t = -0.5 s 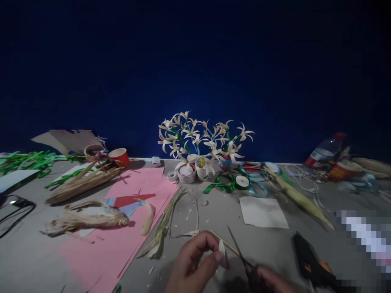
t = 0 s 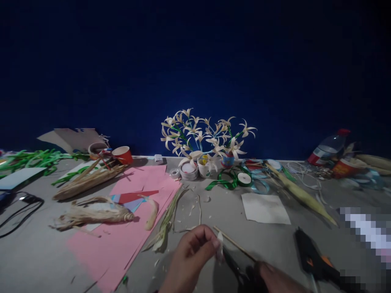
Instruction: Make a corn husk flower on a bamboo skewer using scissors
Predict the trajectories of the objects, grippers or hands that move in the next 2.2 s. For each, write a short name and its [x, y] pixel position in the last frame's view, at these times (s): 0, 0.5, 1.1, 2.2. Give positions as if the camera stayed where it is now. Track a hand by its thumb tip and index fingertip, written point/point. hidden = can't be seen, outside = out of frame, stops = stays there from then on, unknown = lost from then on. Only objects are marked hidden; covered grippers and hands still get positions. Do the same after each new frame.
small corn husk petal: [219, 247] [226, 259] [230, 251] [233, 249]
left hand: [221, 238]/[216, 252] [228, 247]/[223, 261] [223, 259]/[230, 256] [220, 248]/[227, 253]

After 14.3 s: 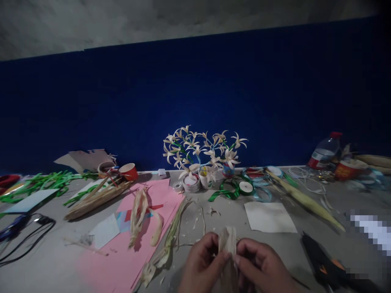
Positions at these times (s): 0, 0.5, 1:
left hand: [232, 251]/[225, 256] [229, 251]/[222, 259] [228, 254]/[220, 265]

